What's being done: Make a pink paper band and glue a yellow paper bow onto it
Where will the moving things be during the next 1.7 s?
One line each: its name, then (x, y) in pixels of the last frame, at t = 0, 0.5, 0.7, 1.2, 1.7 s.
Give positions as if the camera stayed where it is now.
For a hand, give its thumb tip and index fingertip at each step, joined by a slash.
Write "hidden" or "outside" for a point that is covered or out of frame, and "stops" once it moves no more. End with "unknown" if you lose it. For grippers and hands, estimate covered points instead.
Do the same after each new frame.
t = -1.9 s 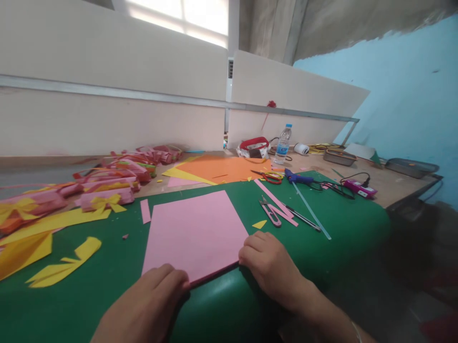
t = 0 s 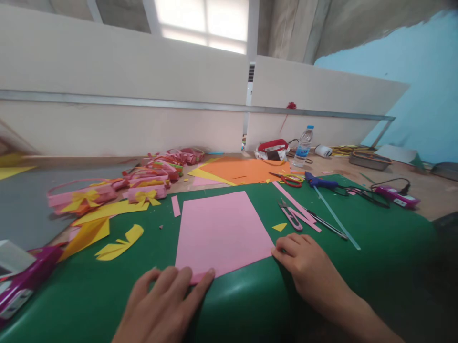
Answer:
right hand: (284, 258)/(271, 255) (283, 259)/(272, 256) (280, 256)/(273, 258) (272, 257)/(274, 264) (264, 241)/(267, 247)

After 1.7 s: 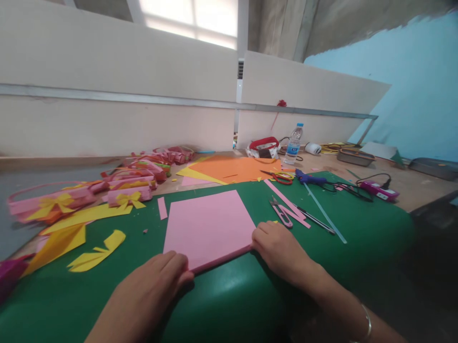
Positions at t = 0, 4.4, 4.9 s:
large pink paper sheet: (209, 227) (207, 236) (208, 235)
silver craft knife: (316, 221) (280, 247) (281, 247)
left hand: (189, 271)/(182, 283) (260, 299)/(253, 255) (260, 300)/(252, 255)
right hand: (255, 240)/(258, 246) (298, 246)/(293, 248) (296, 249)/(292, 250)

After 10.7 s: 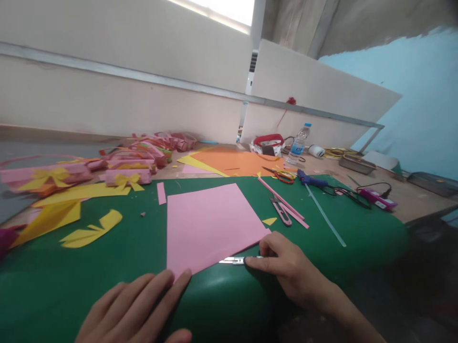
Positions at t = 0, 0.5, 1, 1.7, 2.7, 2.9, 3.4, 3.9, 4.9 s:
large pink paper sheet: hidden hidden (207, 223) hidden (209, 223) (208, 224) (207, 224) (207, 225) (220, 222)
silver craft knife: (242, 261) (237, 266) (242, 260) (228, 266) (225, 267) (225, 266) (225, 268) (214, 274) hidden
right hand: (258, 268)/(258, 268) (249, 271)/(255, 269) (255, 265)/(260, 270) (240, 272)/(245, 271) (241, 271)/(234, 271) (241, 270)/(234, 270) (240, 275)/(242, 271) (231, 278)/(227, 276) (267, 199)/(257, 194)

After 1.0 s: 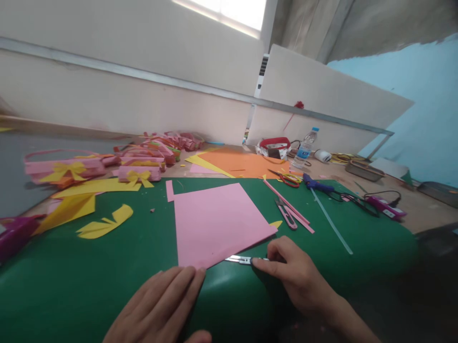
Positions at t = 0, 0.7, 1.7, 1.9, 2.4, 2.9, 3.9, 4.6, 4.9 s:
large pink paper sheet: (218, 221) hidden (220, 221) (221, 221) (219, 222) (219, 223) (232, 220) stops
silver craft knife: (248, 260) (235, 265) (232, 265) (232, 265) (231, 267) (220, 272) hidden (309, 195) (309, 195)
long pink paper strip: hidden hidden hidden hidden hidden hidden (243, 237) (230, 215) (234, 197)
right hand: (261, 265)/(266, 271) (246, 272)/(251, 272) (247, 271)/(240, 270) (247, 270)/(240, 270) (246, 274)/(247, 271) (237, 277)/(233, 275) (274, 201)/(264, 196) (236, 216)/(238, 222) (256, 197)/(256, 204)

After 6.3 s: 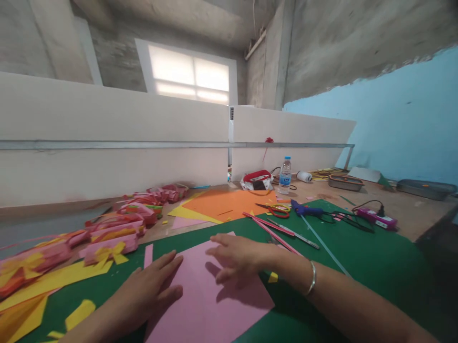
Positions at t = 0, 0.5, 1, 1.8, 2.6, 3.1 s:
large pink paper sheet: (206, 291) (196, 293) (194, 288) (192, 286) (191, 288) (189, 289)
left hand: (178, 282)/(181, 257) (193, 268)/(196, 247) (177, 258)/(175, 249) (188, 280)/(194, 252) stops
right hand: (218, 281)/(209, 253) (218, 270)/(222, 270) (228, 275)/(231, 271) (218, 330)/(224, 331) (210, 341)/(220, 330) (221, 330)/(225, 331)

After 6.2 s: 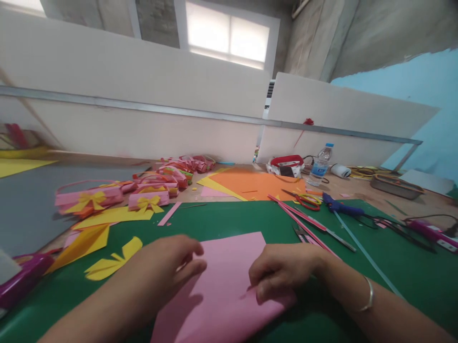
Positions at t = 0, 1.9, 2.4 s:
large pink paper sheet: (222, 288) (224, 252) (222, 233)
right hand: (259, 304)/(264, 304) (263, 225)/(262, 230) (265, 214)/(263, 219)

